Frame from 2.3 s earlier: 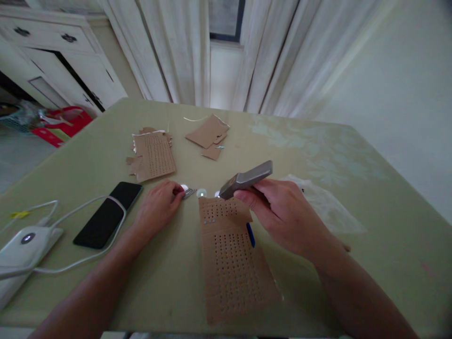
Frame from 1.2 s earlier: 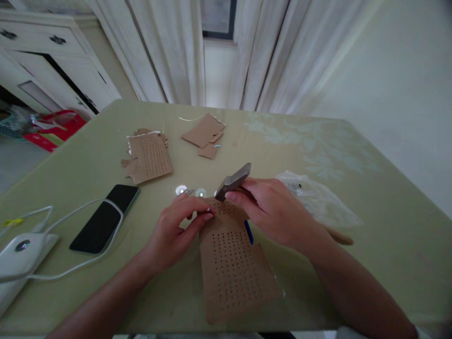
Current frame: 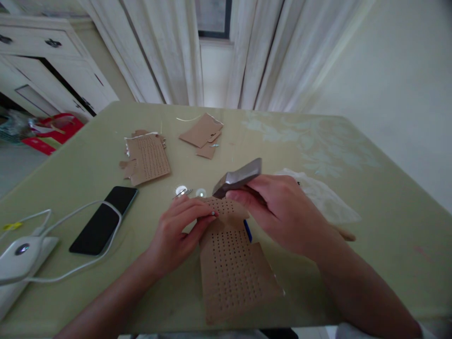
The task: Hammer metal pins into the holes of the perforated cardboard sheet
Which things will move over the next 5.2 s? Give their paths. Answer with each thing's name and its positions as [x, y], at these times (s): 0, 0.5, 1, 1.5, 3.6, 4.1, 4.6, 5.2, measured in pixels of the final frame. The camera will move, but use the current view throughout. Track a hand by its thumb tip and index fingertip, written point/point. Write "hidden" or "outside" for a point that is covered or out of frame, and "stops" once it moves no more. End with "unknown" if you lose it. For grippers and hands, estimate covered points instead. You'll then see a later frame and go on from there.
hammer with wooden handle: [237, 179] [246, 187] [224, 200] [241, 192] [236, 176] stops
right hand: [229, 192]/[227, 196] [225, 202]/[223, 204] [220, 211]/[226, 214] [226, 206]/[226, 209] [235, 179]/[239, 185] stops

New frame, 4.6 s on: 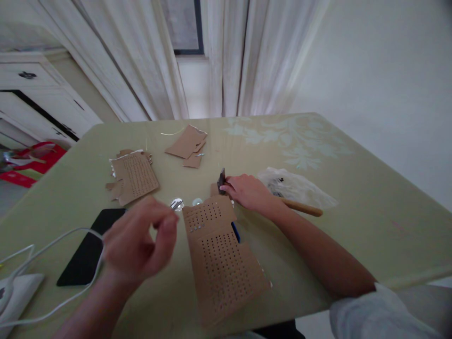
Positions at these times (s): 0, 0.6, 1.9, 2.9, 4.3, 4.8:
hammer with wooden handle: [222, 182] [224, 181] [221, 182] [224, 190] [218, 203] [206, 211]
small metal pin: hidden [171, 207] [204, 216] [208, 219] [208, 222] hidden
right hand: [221, 187]/[227, 189] [222, 186]/[227, 191] [221, 187]/[225, 190] [214, 203]/[213, 206] [210, 217]/[217, 218] [208, 222]/[216, 220]

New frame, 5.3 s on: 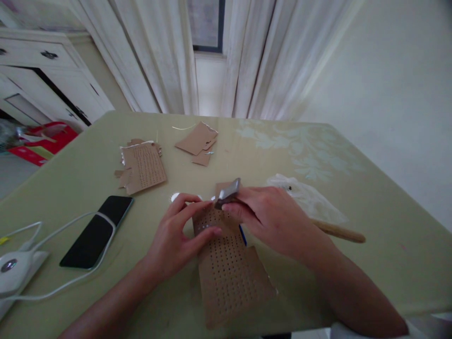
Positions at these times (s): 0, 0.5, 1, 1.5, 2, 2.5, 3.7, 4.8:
hammer with wooden handle: [227, 194] [231, 183] [231, 182] [230, 182] [229, 182] [229, 182] [229, 197] [224, 202]
small metal pin: hidden hidden [179, 197] [204, 211] [212, 215] [213, 216] [216, 220] hidden
left hand: [213, 220]/[209, 203] [179, 201]/[177, 202] [177, 199]/[176, 201] [200, 208]/[204, 210] [210, 217]/[214, 219] [210, 217]/[214, 220] [215, 220]/[219, 224] [223, 232]/[220, 219]
right hand: [225, 203]/[227, 207] [230, 187]/[235, 192] [230, 188]/[234, 193] [229, 187]/[234, 192] [228, 187]/[233, 191] [228, 188]/[233, 191] [223, 212]/[228, 217] [220, 217]/[224, 221]

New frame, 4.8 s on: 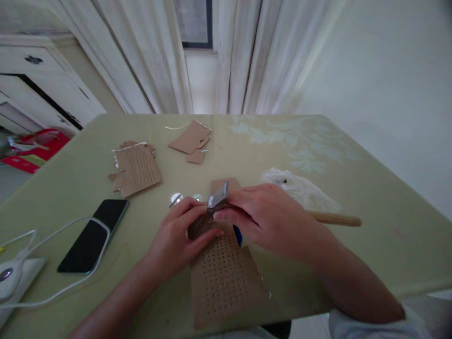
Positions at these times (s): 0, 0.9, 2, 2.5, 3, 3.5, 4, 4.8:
hammer with wooden handle: [218, 199] [227, 179] [226, 177] [225, 178] [233, 171] [222, 201] [222, 195] [217, 199]
small metal pin: hidden [176, 198] [214, 212] [213, 211] [216, 213] [215, 217] [216, 216] hidden
left hand: [219, 228]/[216, 216] [176, 200]/[174, 200] [210, 212]/[213, 212] [211, 213]/[215, 214] [214, 215]/[219, 216] [214, 215]/[218, 219] [214, 216]/[218, 219] [221, 223]/[216, 205]
right hand: [214, 214]/[220, 217] [228, 183]/[233, 187] [226, 183]/[232, 185] [225, 183]/[232, 185] [224, 185]/[221, 188] [222, 211]/[229, 214] [219, 210]/[225, 214] [220, 209]/[224, 212]

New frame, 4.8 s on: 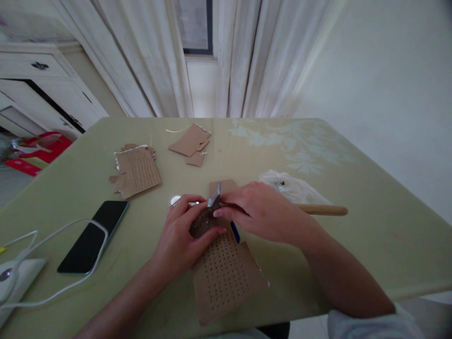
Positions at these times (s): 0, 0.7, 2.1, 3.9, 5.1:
hammer with wooden handle: [215, 201] [227, 179] [226, 179] [220, 206] [224, 181]
small metal pin: hidden [177, 201] [217, 210] [219, 221] hidden
left hand: [219, 224]/[214, 207] [174, 203]/[175, 206] [215, 213]/[218, 212] [224, 222]/[222, 212] [209, 195]/[210, 195]
right hand: [217, 210]/[222, 213] [227, 185]/[233, 188] [226, 185]/[232, 188] [224, 213]/[229, 219] [225, 187]/[231, 187]

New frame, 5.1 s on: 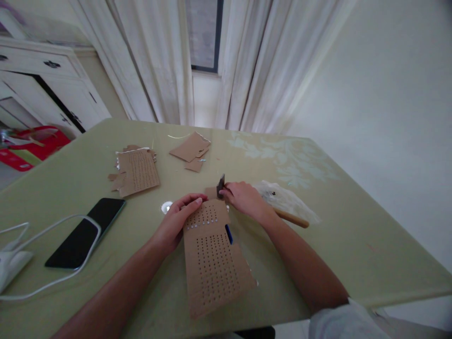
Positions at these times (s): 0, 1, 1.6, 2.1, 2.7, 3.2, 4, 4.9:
hammer with wooden handle: [221, 186] [222, 190] [224, 190] [245, 225] [251, 315] stops
perforated cardboard sheet: [214, 254] [214, 250] [215, 243] [212, 236] outside hidden outside outside
left hand: [207, 199]/[206, 199] [212, 219]/[219, 203] [212, 213]/[218, 199] [205, 199]/[205, 184] [162, 260]/[181, 220] unknown
right hand: [220, 193]/[226, 194] [228, 193]/[232, 184] [227, 195]/[233, 187] [221, 196]/[226, 188] [238, 210]/[238, 199] outside outside outside

